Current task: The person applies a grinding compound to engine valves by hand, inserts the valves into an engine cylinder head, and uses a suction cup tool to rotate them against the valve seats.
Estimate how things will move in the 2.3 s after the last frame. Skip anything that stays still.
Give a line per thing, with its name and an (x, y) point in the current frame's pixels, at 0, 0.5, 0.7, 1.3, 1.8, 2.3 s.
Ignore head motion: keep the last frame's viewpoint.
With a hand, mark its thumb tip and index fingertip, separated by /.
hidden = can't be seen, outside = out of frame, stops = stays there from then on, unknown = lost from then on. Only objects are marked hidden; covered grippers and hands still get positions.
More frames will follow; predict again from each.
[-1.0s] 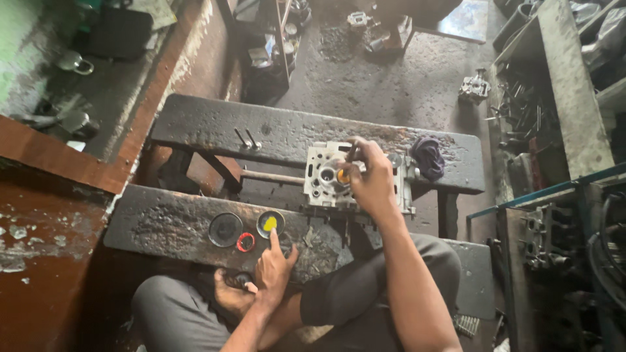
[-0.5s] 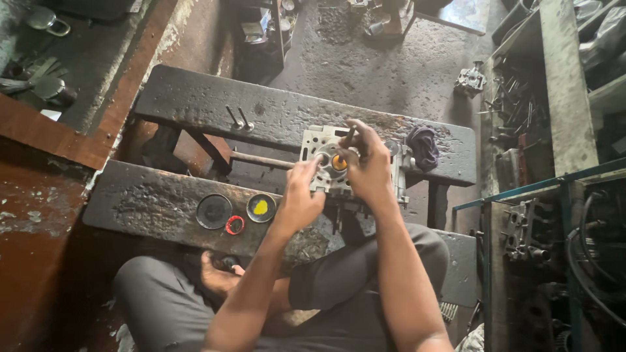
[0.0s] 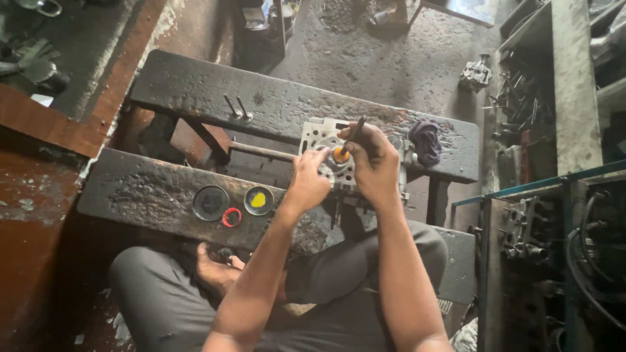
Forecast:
left hand: (327, 175)/(330, 151) (321, 176)/(331, 151) (320, 176)/(331, 151) (324, 176)/(332, 151) (302, 199)/(307, 168) (310, 245)/(309, 238)
right hand: (351, 143)/(353, 127) (351, 151)/(345, 138) (344, 148)/(349, 137) (350, 142)/(353, 124) (341, 149)/(357, 127) (352, 120)/(349, 118)

